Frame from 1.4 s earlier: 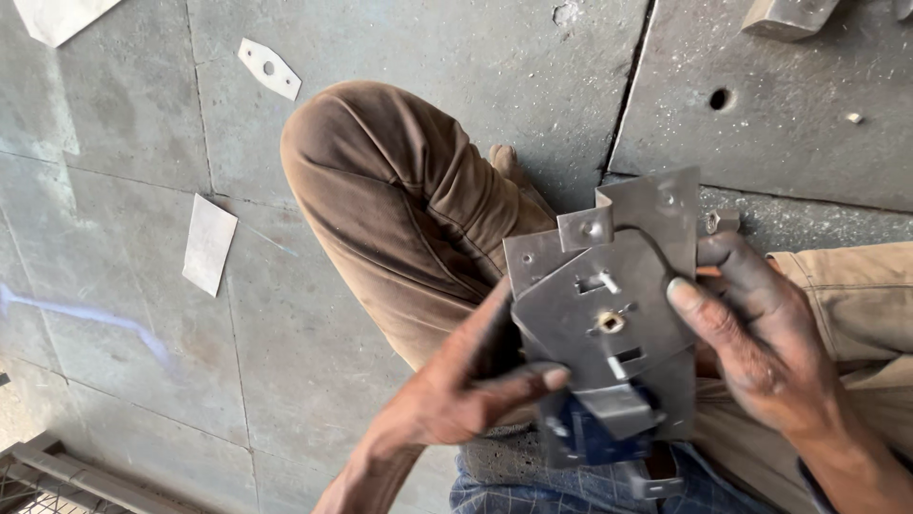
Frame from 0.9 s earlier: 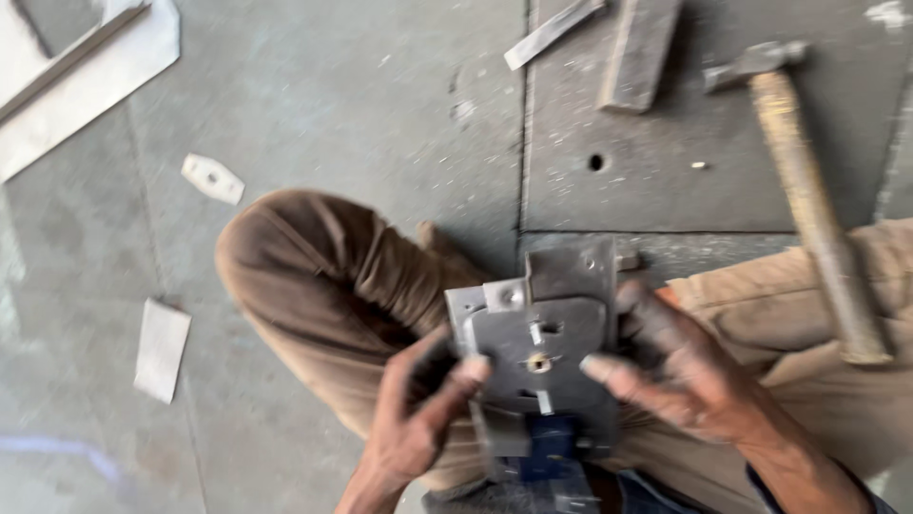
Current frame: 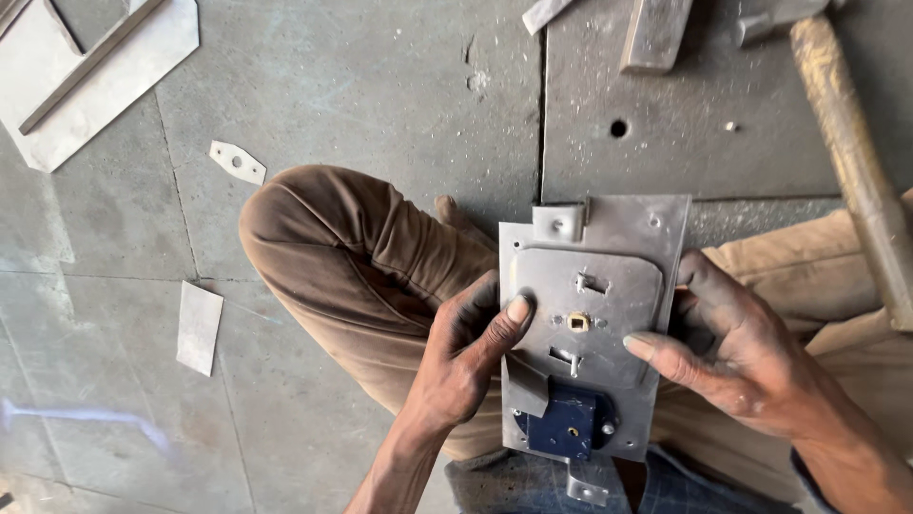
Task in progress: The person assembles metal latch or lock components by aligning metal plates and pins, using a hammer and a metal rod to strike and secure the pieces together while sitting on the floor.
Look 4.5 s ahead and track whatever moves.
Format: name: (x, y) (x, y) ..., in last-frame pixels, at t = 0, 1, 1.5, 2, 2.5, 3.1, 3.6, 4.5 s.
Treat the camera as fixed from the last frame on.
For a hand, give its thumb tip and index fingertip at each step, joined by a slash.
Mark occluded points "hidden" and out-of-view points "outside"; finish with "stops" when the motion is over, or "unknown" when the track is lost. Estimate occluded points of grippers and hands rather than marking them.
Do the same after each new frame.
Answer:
metal lock plate assembly with blue lock: (582, 328) (480, 354) (477, 361) (466, 309) (470, 301) (475, 320) (524, 337) (536, 161)
left hand: (521, 304)/(544, 288) (410, 326)/(445, 284) (412, 353)/(435, 309) (473, 401)/(447, 355) (462, 377)/(457, 346) (461, 398)/(421, 341) (471, 366)/(481, 337) (462, 136)/(489, 114)
right hand: (642, 348)/(641, 262) (534, 376)/(538, 293) (512, 374)/(512, 317) (514, 320)/(517, 276) (510, 304)/(512, 270) (514, 325)/(503, 269) (571, 314)/(564, 295) (678, 204)/(651, 179)

